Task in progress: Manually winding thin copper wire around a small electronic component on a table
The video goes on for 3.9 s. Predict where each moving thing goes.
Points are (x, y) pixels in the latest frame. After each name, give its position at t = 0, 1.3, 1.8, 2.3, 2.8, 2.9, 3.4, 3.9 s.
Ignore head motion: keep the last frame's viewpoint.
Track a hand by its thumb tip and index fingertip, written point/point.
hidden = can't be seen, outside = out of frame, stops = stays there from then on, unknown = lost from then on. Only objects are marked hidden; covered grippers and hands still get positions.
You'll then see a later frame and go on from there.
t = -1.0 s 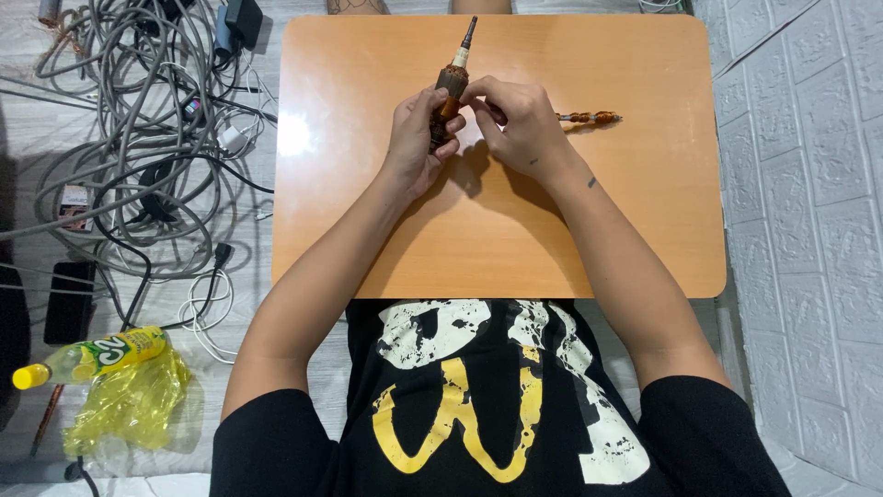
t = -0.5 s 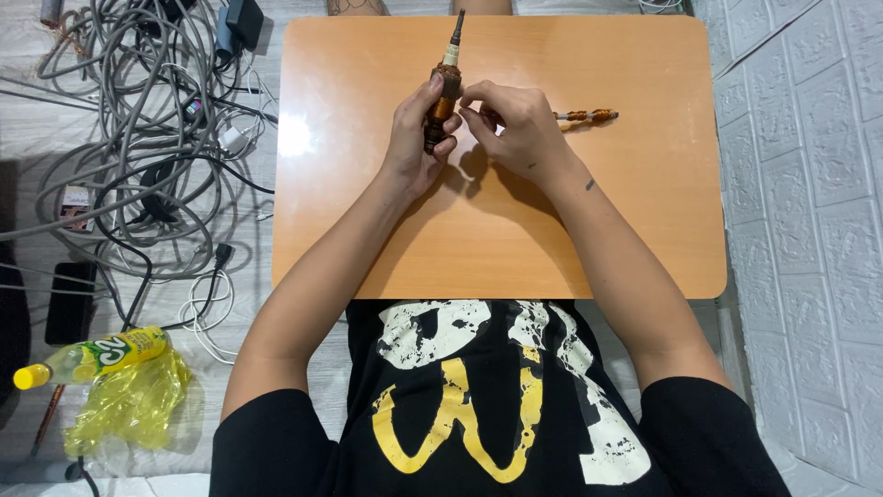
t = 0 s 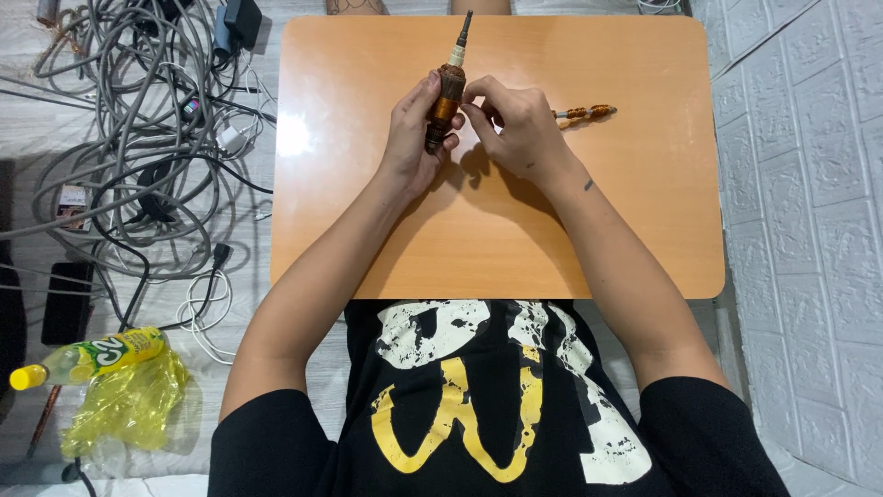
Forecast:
left hand: (434, 77)/(455, 78) (440, 76)/(463, 88) (456, 97)/(465, 95) (444, 88)/(457, 99) (445, 90)/(457, 100) (438, 84)/(452, 97) (453, 89)/(467, 98) (450, 86)/(465, 94)

